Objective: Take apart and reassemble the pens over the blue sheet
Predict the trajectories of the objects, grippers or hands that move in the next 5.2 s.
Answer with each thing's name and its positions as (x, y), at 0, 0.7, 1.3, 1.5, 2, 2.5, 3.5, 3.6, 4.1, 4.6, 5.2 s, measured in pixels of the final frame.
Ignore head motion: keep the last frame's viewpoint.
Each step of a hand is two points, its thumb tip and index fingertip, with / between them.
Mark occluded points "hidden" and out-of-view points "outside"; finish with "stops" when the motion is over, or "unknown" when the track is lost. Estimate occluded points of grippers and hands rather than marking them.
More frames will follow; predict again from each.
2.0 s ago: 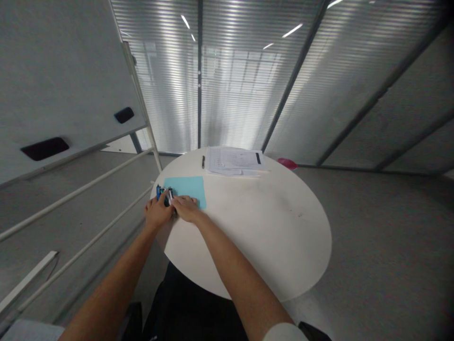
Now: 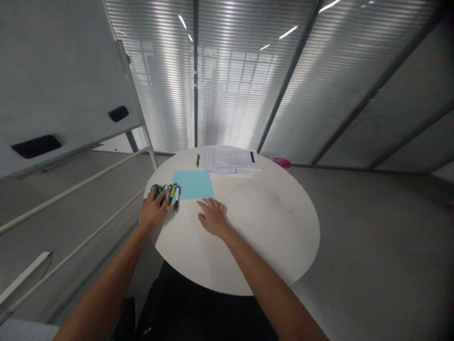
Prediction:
white pen with black grip: (177, 199) (177, 199) (177, 199) (177, 199) (177, 199) (177, 199) (177, 199) (177, 199) (177, 199) (182, 195) (193, 193)
right hand: (200, 214)/(198, 203) (245, 232)/(246, 216) (243, 232)/(250, 217) stops

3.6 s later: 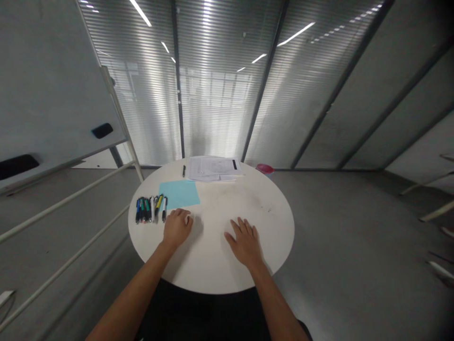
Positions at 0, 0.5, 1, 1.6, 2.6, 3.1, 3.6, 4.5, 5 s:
light blue sheet: (179, 194) (179, 194) (179, 194) (179, 194) (209, 199) stops
white pen with black grip: (165, 208) (165, 208) (167, 203) (177, 200) (186, 208) (211, 204) (217, 207) (214, 207) (213, 210)
left hand: (189, 217)/(191, 214) (170, 212)/(166, 209) (168, 212)/(166, 210) (171, 212)/(172, 207) (175, 215)/(179, 213) (204, 207)/(205, 206) (198, 208)/(199, 208) stops

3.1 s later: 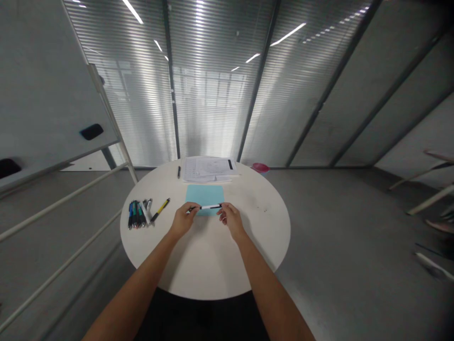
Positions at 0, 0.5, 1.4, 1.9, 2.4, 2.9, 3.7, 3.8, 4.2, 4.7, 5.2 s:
white pen with black grip: (206, 207) (212, 210) (209, 210) (208, 213) (208, 214) (208, 212) (210, 213) (209, 213) (210, 214) (209, 217) (208, 213)
right hand: (223, 206)/(219, 206) (228, 208)/(226, 209) (227, 209)/(222, 210) (227, 210)/(226, 210) stops

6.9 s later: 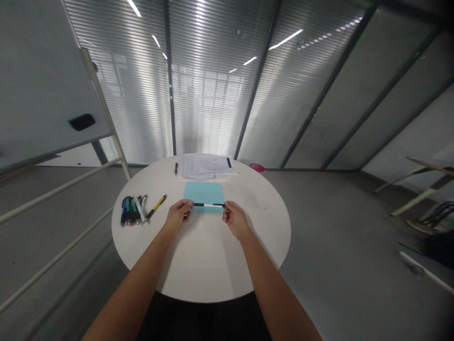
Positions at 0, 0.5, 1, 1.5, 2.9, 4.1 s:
white pen with black grip: (209, 205) (211, 196) (207, 193) stops
left hand: (192, 202)/(192, 205) (196, 192)/(195, 195) (193, 191)/(192, 192) (194, 192)/(193, 193) (195, 191)/(196, 191) (194, 190)/(193, 196)
right hand: (225, 203)/(226, 205) (226, 195)/(228, 195) (222, 192)/(221, 194) (221, 192)/(221, 195) (220, 192)/(221, 201) (219, 192)/(217, 200)

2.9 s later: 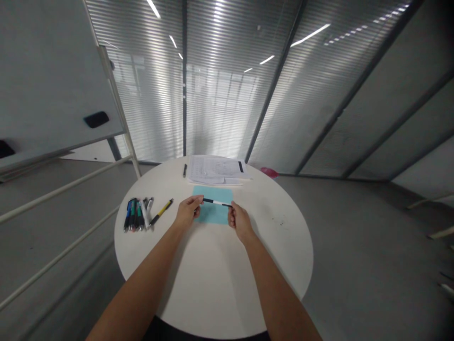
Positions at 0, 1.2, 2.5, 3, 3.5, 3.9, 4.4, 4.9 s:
right hand: (231, 201)/(231, 211) (230, 202)/(227, 210) (228, 203)/(225, 204) stops

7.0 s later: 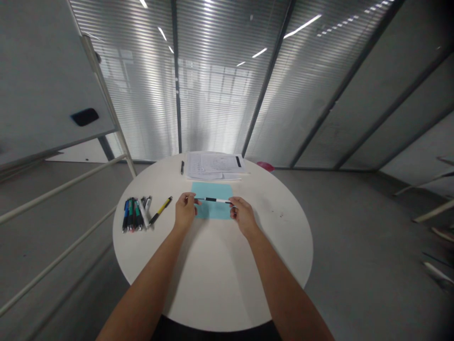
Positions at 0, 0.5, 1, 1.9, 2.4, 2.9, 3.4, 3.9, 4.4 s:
white pen with black grip: (220, 201) (222, 200) (236, 197) (228, 207) (231, 206) (235, 204) (233, 199) (229, 200) (229, 200)
thin pen refill: (201, 199) (202, 198) (200, 194) (203, 198) (203, 199) (204, 202) (205, 199) (216, 204) (225, 199)
small dark pen tip: (187, 198) (188, 199) (182, 198) (187, 200) (188, 201) (190, 202) (191, 201) (199, 204) (198, 205)
left hand: (194, 194)/(196, 196) (199, 194)/(196, 199) (194, 192)/(191, 196) (197, 195)/(194, 200) (198, 196)/(195, 200) (200, 197)/(197, 202) (202, 197)/(198, 201) (209, 205)/(209, 205) (206, 206)/(207, 205)
right hand: (231, 199)/(231, 201) (234, 199)/(234, 198) (249, 193)/(246, 196) (238, 195)/(236, 202) unknown

